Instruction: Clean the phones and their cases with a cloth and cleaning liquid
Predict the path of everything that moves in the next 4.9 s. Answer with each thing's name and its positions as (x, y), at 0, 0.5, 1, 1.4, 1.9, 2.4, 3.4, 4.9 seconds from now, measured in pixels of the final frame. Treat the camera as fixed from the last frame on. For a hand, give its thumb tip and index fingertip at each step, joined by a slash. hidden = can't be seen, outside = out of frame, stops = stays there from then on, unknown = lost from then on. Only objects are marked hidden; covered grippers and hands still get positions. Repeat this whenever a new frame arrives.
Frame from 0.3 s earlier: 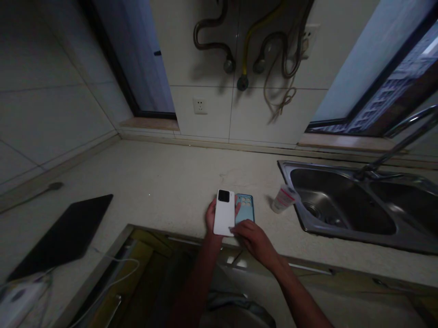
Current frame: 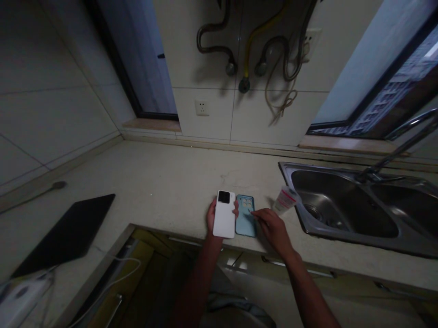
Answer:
white smartphone: (224, 214) (221, 217) (226, 213) (231, 215) (242, 218) (254, 224) (253, 214) (246, 208)
teal phone case: (245, 215) (245, 215) (245, 215) (245, 215) (245, 215) (246, 212) (257, 205) (246, 211)
small white cleaning wipe: (253, 214) (262, 212) (263, 214) (264, 215) (264, 205) stops
left hand: (217, 198)/(233, 196) (216, 199)/(229, 198) (221, 198)/(227, 197) (230, 204)/(223, 194) (242, 206)/(229, 194) (240, 199)/(239, 191) (242, 203)/(244, 196) (236, 197)/(235, 192)
right hand: (258, 218)/(251, 215) (264, 214)/(260, 213) (265, 215)/(261, 213) (270, 216)/(265, 210) (252, 228)/(246, 229) (263, 232)/(263, 237) (266, 224)/(263, 215) (260, 214)/(262, 209)

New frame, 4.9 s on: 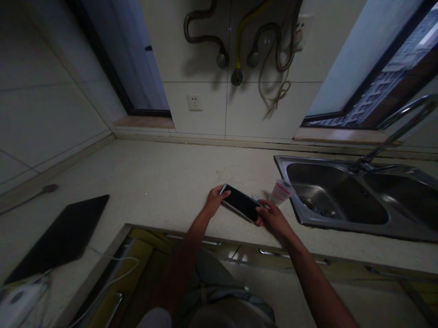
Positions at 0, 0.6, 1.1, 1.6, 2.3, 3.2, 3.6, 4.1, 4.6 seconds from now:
white smartphone: (242, 203) (238, 204) (236, 202) (237, 202) (240, 196) (233, 200) (224, 202) (219, 201) (218, 204)
teal phone case: (241, 206) (238, 205) (237, 204) (237, 203) (240, 198) (233, 202) (224, 203) (219, 202) (217, 205)
left hand: (231, 192)/(230, 188) (227, 187)/(229, 186) (225, 187)/(226, 183) (225, 187)/(226, 184) (225, 188)/(225, 187) (224, 188)/(223, 183) (231, 192)/(216, 181) (228, 196)/(211, 180) (225, 200)/(211, 182)
right hand: (256, 208)/(257, 203) (254, 210)/(257, 213) (253, 207)/(251, 209) (253, 205)/(252, 210) (246, 211)/(253, 199) (244, 211)/(242, 217) (225, 222)/(227, 224) (221, 222)/(227, 226) (254, 215)/(252, 208)

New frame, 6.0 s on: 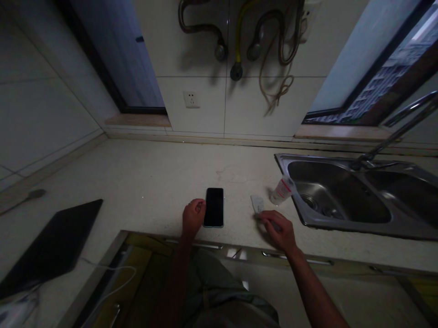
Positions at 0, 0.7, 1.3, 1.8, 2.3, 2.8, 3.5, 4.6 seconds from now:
white smartphone: (214, 207) (215, 206) (215, 208) (213, 207) (220, 206) (221, 207) (226, 209) (228, 208)
teal phone case: (214, 208) (215, 207) (215, 209) (213, 208) (220, 207) (222, 208) (226, 210) (229, 208)
left hand: (204, 203)/(205, 204) (223, 204)/(208, 189) (223, 209)/(204, 193) (220, 210)/(207, 199) (229, 207)/(215, 196) (231, 203)/(216, 195) unknown
right hand: (264, 219)/(259, 219) (255, 221)/(250, 221) (256, 221)/(251, 221) (256, 221)/(251, 221) (256, 221)/(251, 220) (244, 233)/(239, 224) (233, 233)/(230, 224) (236, 236)/(236, 228)

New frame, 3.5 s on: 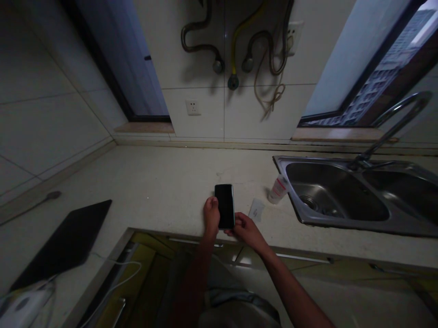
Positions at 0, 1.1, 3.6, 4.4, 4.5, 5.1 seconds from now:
teal phone case: (225, 207) (227, 206) (230, 203) (224, 197) stops
right hand: (231, 228)/(229, 220) (234, 231)/(234, 224) (235, 226)/(228, 210) (236, 216)/(229, 208) (234, 216)/(228, 205) (237, 219)/(230, 207)

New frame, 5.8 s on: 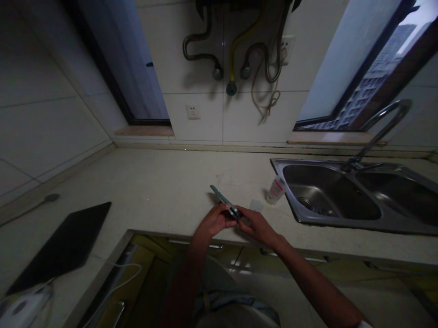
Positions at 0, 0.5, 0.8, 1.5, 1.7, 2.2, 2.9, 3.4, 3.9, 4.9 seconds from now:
white smartphone: (226, 204) (227, 205) (228, 205) (228, 208) (227, 206) (236, 205) (236, 204) (232, 204) (237, 201) (229, 206)
teal phone case: (226, 201) (227, 202) (227, 202) (228, 206) (227, 204) (236, 206) (237, 205) (233, 205) (238, 201) (232, 205)
left hand: (230, 206)/(232, 207) (229, 202)/(231, 205) (230, 204)/(230, 205) (230, 211)/(231, 210) (233, 212)/(231, 207) (243, 215)/(230, 195) (228, 211)/(230, 211) (223, 210)/(225, 212) (228, 207)/(226, 202) (238, 206)/(227, 199)
right hand: (240, 223)/(231, 207) (239, 222)/(230, 208) (242, 221)/(232, 207) (245, 228)/(234, 211) (245, 228)/(235, 209) (243, 207)/(238, 206) (244, 204)/(241, 209) (239, 206)/(239, 212) (244, 201)/(242, 206) (245, 233)/(232, 213)

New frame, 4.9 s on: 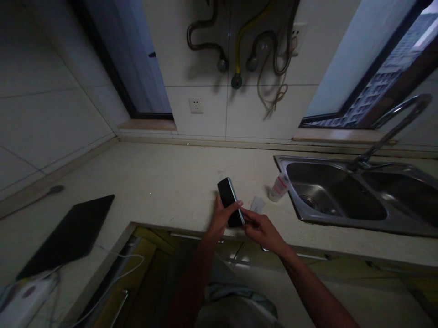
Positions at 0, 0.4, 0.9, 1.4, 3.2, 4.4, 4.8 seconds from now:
white smartphone: (231, 202) (233, 203) (231, 202) (226, 203) (219, 205) (208, 202) (207, 200)
teal phone case: (234, 201) (235, 201) (233, 200) (228, 200) (241, 183) (226, 191) (226, 198)
left hand: (241, 202)/(229, 195) (246, 211)/(231, 197) (243, 218)/(234, 200) (232, 214)/(234, 207) (215, 193)/(226, 200) (208, 196)/(203, 190) (212, 197)/(201, 189)
right hand: (247, 229)/(234, 209) (247, 226)/(236, 211) (245, 222)/(235, 208) (239, 219)/(234, 204) (254, 189)/(258, 193) (238, 215)/(232, 205) (234, 223)/(227, 217)

